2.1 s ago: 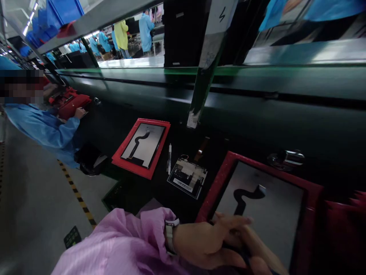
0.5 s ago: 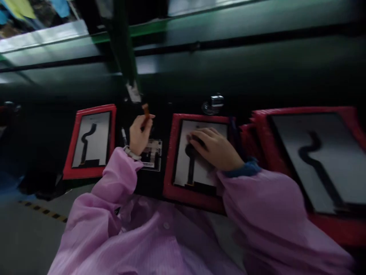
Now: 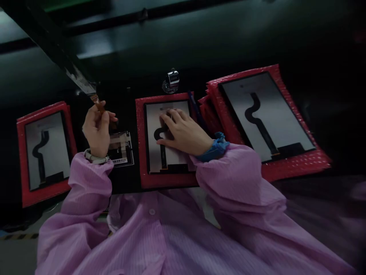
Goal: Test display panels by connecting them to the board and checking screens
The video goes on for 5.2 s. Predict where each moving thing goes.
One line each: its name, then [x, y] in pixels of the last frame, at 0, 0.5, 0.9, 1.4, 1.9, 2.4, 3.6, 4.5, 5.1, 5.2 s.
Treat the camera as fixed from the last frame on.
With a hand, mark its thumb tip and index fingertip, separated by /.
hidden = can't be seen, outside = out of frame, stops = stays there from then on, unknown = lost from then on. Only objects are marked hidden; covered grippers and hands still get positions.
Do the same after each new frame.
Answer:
orange flex connector cable: [97, 104] [110, 107] [121, 117] [129, 127] [134, 136] [137, 139] [141, 139] [122, 138] stops
left hand: [107, 110]/[108, 104] [110, 111]/[116, 110] [121, 119]/[124, 122] [128, 125]/[132, 128] [134, 134]/[134, 140] [138, 138]/[139, 143] [142, 138]/[140, 141] [128, 161]/[129, 151] [132, 163]/[134, 152] [132, 162]/[135, 153]
right hand: [157, 139]/[159, 116] [158, 141]/[153, 118] [152, 128]/[164, 91] [153, 124]/[147, 130] [143, 142]/[151, 145] [146, 141]/[153, 144] [145, 142]/[152, 144] [149, 130]/[146, 132] [137, 179]/[126, 172] [120, 218]/[109, 204]

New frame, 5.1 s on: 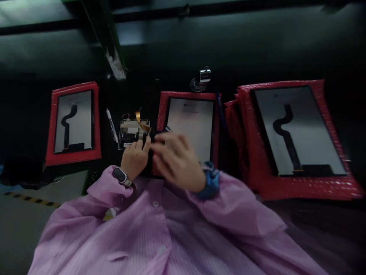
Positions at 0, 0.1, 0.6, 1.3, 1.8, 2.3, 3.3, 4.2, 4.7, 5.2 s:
display panel with black ribbon cable: [189, 132] [189, 132] [189, 132] [189, 132] [187, 132] [193, 132] [188, 132] [190, 126] [143, 127] [148, 130]
left hand: [145, 148]/[149, 139] [145, 148]/[149, 140] [146, 148]/[148, 143] [157, 155]/[161, 149] [168, 164]/[170, 153] [166, 164]/[179, 157] [150, 147]/[148, 136] [160, 159]/[162, 146] unknown
right hand: [154, 157]/[145, 150] [131, 188]/[123, 174] [127, 201]/[123, 174] [204, 164]/[209, 152] [204, 161]/[213, 150] [206, 164]/[216, 155] [205, 161]/[212, 152] [212, 164]/[222, 150] [169, 145]/[171, 126] [144, 163]/[141, 144]

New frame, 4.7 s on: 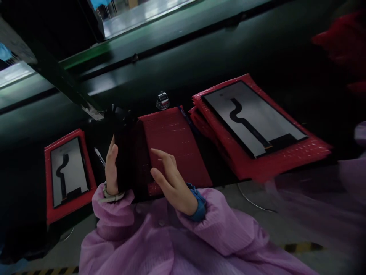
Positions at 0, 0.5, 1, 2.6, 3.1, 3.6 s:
display panel with black ribbon cable: [130, 157] [134, 159] [151, 146] [141, 143] [133, 148] [130, 148]
clear protective film: hidden hidden hidden [141, 144] [135, 147] [131, 148]
right hand: [152, 168]/[150, 150] [134, 193]/[126, 176] [156, 191]/[147, 177] [138, 198]/[133, 181] [158, 156]/[156, 136] [151, 158]/[149, 141]

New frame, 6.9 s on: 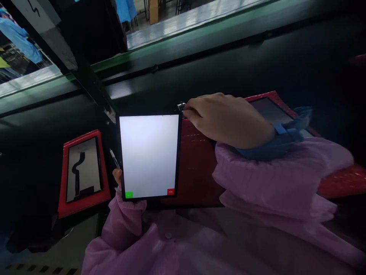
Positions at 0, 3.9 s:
display panel with black ribbon cable: [149, 156] [150, 147]
clear protective film: [150, 156] [157, 146]
left hand: [119, 170]/[129, 158] [130, 156]/[142, 144]
right hand: [184, 110]/[188, 117] [149, 123]/[155, 130]

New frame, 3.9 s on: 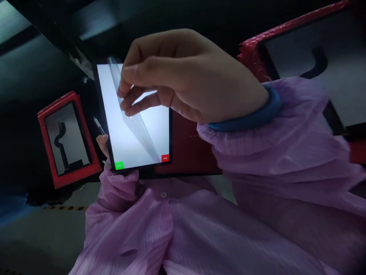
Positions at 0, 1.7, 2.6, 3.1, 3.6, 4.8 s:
clear protective film: [137, 118] [164, 110] hidden hidden hidden hidden
left hand: [109, 131]/[126, 112] [103, 134]/[114, 121] unknown
right hand: [120, 76]/[130, 89] [156, 66]/[147, 60] unknown

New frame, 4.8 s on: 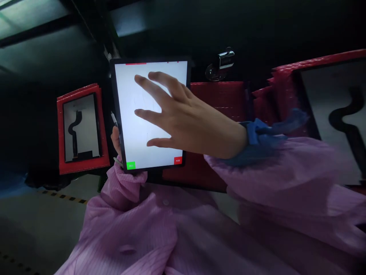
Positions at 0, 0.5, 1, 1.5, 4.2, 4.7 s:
right hand: [148, 135]/[133, 109] [141, 149]/[125, 104] [155, 102]/[142, 95] [203, 57]/[201, 45] unknown

